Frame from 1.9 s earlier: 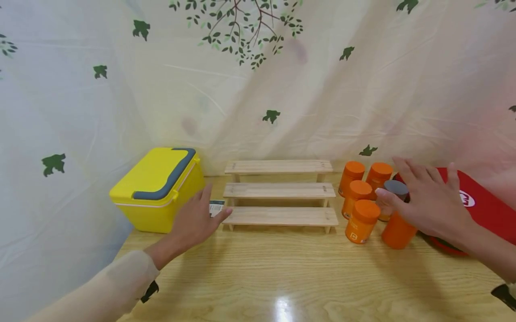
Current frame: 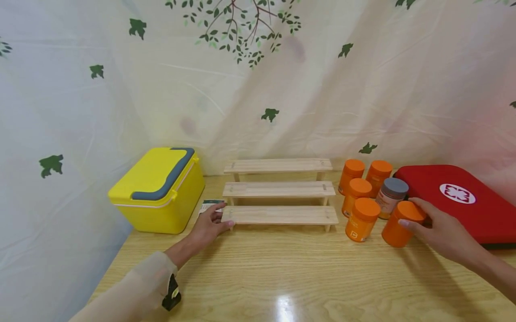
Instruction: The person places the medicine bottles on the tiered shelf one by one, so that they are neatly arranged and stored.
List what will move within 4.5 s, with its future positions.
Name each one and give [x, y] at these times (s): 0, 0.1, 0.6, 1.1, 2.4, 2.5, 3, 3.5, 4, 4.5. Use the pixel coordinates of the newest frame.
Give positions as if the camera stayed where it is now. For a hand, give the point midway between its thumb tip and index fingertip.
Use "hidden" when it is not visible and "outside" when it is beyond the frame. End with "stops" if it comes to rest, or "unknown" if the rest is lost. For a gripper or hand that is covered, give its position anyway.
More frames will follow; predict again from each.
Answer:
plain orange bottle: [402, 224] [402, 224] [405, 223] [417, 185] [281, 134] [275, 135] [255, 142] [248, 148] stops
right hand: [404, 212] [405, 212] [408, 210] [421, 172] [278, 122] [270, 123] [251, 131] [243, 136] [241, 139] [248, 132]

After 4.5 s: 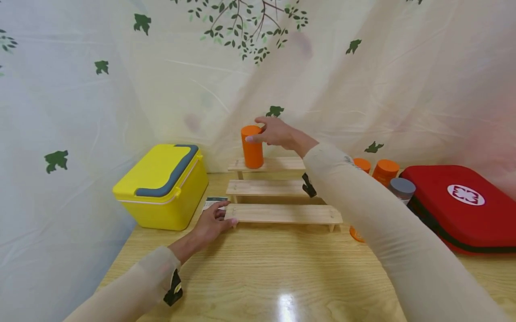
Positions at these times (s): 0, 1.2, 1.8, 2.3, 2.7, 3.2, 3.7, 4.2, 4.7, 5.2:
orange bottle with B label: [356, 235] [356, 235] [356, 235] [356, 235] [368, 220] [368, 219] [373, 216] [372, 193] [343, 166] [311, 147]
right hand: [252, 130] [363, 155] [385, 198] [375, 207] [368, 208] [368, 209] [380, 203] [382, 180] [347, 153] [311, 134]

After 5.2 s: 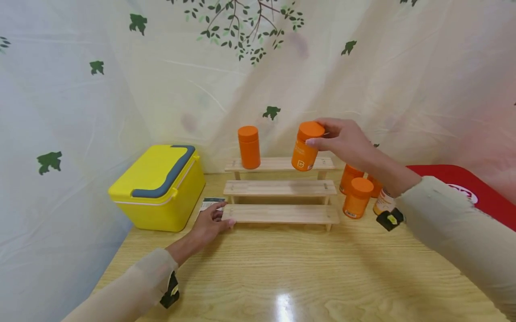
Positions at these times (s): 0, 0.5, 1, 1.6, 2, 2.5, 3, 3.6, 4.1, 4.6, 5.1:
orange bottle with B label: [307, 147] [286, 142] [281, 145] stops
right hand: [308, 134] [283, 130] [279, 134] [279, 136] [284, 131] [319, 129] [360, 150] [397, 164] [408, 174] [403, 184] [398, 187]

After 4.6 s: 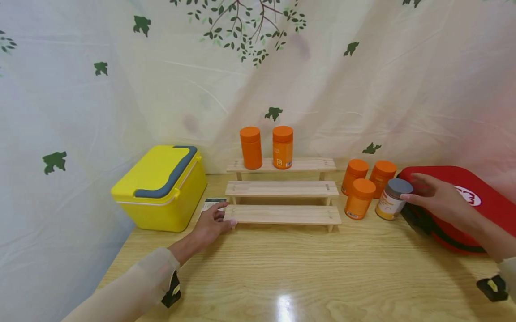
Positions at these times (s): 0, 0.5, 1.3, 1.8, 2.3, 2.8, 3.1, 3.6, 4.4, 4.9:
white bottle with grey cap: [393, 199] [393, 199] [394, 199] [393, 199] [409, 184] [385, 148] [350, 140] [318, 142] [316, 146] [315, 147]
right hand: [406, 186] [400, 188] [397, 188] [397, 187] [414, 170] [392, 134] [355, 125] [319, 128] [315, 133] [320, 132]

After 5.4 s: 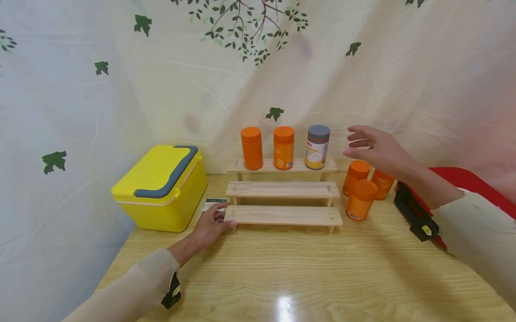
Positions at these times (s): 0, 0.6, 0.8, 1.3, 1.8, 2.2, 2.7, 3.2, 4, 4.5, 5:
orange bottle with printed label: [361, 200] [361, 200] [361, 200] [361, 200] [362, 200] [361, 200] [368, 201] [364, 181] [273, 175] [252, 174] [251, 176]
right hand: [345, 139] [381, 168] [388, 177] [372, 188] [364, 188] [363, 188] [372, 188] [367, 170] [271, 162] [249, 163] [249, 164]

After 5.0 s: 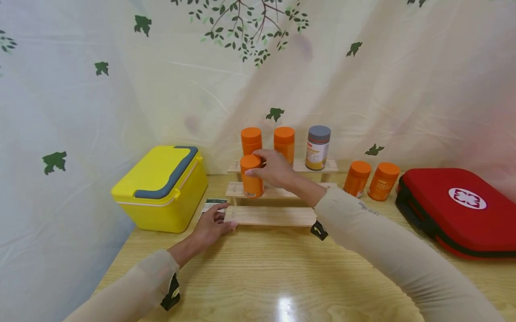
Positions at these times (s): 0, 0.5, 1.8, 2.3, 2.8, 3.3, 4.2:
orange bottle with printed label: [384, 182] [384, 182] [384, 182] [384, 182] [385, 182] [395, 183] [368, 181]
right hand: [249, 165] [262, 165] [395, 155] [386, 167] [384, 170] [394, 170] [352, 160]

